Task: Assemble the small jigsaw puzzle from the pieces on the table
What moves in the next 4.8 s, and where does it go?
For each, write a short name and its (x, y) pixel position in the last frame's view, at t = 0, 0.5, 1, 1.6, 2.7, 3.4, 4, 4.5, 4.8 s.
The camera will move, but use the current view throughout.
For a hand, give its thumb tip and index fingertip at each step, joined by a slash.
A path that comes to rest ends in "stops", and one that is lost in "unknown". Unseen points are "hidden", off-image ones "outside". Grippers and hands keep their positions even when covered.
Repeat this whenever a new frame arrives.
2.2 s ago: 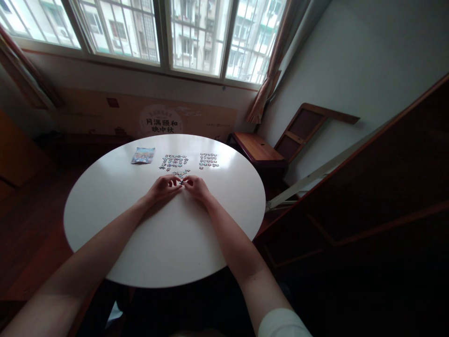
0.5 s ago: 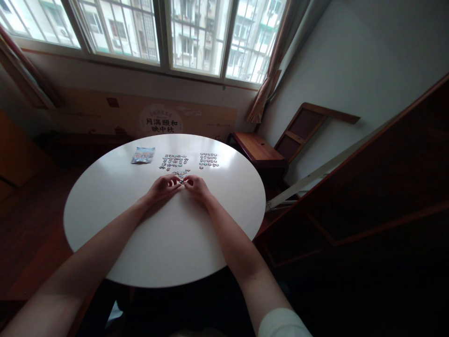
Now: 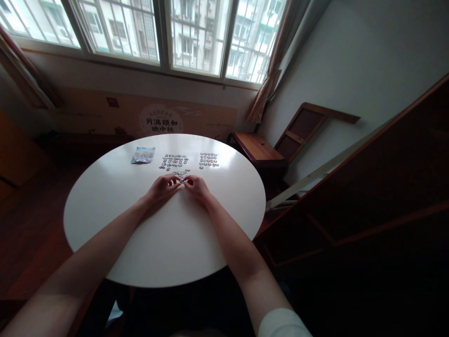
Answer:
small jigsaw piece: (182, 182) (182, 182) (182, 183) (182, 184) (183, 182) (184, 182) (204, 175) (206, 171) (206, 169)
right hand: (185, 183)/(183, 181) (184, 183)/(182, 182) (184, 184)/(182, 182) (184, 184)/(182, 182) (186, 183)/(183, 183) (187, 181)/(185, 182) (206, 177)/(206, 178) (197, 178)/(203, 175) (197, 178)/(205, 172)

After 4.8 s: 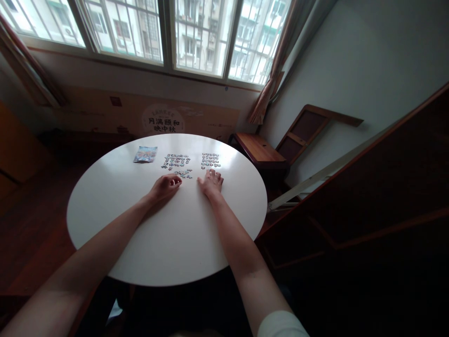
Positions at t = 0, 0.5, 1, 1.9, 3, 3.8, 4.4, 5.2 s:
right hand: (199, 178)/(206, 172) (198, 176)/(207, 169) (193, 179)/(193, 173) (191, 183)/(191, 182) (183, 182)/(182, 181) stops

